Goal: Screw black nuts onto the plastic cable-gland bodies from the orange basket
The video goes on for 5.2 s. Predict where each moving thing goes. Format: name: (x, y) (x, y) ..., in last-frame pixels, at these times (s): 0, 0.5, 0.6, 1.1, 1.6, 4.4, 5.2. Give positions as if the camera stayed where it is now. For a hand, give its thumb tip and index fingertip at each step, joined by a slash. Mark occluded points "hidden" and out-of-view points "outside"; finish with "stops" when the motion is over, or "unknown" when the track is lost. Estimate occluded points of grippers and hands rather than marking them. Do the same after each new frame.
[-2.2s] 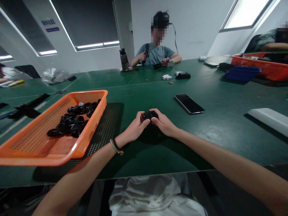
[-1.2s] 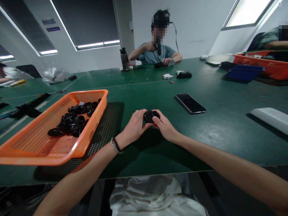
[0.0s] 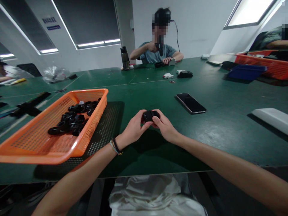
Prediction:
black cable gland with nut: (151, 116) (144, 115) (144, 116) (152, 113) (164, 95) (165, 91) (165, 91)
black cable-gland body: hidden hidden hidden hidden hidden (71, 97) (145, 120)
left hand: (151, 121)/(149, 115) (146, 119)/(144, 113) (146, 119)/(144, 114) (147, 120)/(144, 110) (150, 125)/(151, 121) (77, 98)/(68, 99) (141, 127)/(141, 119)
right hand: (152, 115)/(148, 116) (150, 115)/(146, 110) (150, 118)/(145, 108) (152, 116)/(148, 108) (163, 98)/(163, 93) (153, 119)/(150, 114) (149, 129)/(142, 115)

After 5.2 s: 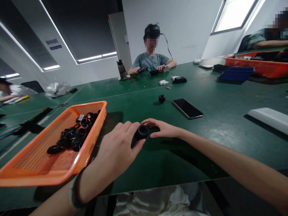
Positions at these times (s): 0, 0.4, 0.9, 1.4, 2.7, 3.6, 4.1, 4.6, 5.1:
black cable-gland body: (143, 131) (147, 128) (151, 126) (148, 118) (145, 123) stops
black plastic nut: (135, 139) (142, 131) (136, 127) (131, 121) (139, 123) stops
left hand: (139, 138)/(139, 130) (149, 133)/(145, 125) (140, 129)/(139, 124) (135, 118)/(132, 118) (142, 129)/(140, 119) stops
right hand: (149, 138)/(140, 124) (147, 135)/(142, 125) (149, 133)/(146, 123) (144, 122)/(144, 116) (145, 128)/(145, 121) (148, 129)/(145, 123) stops

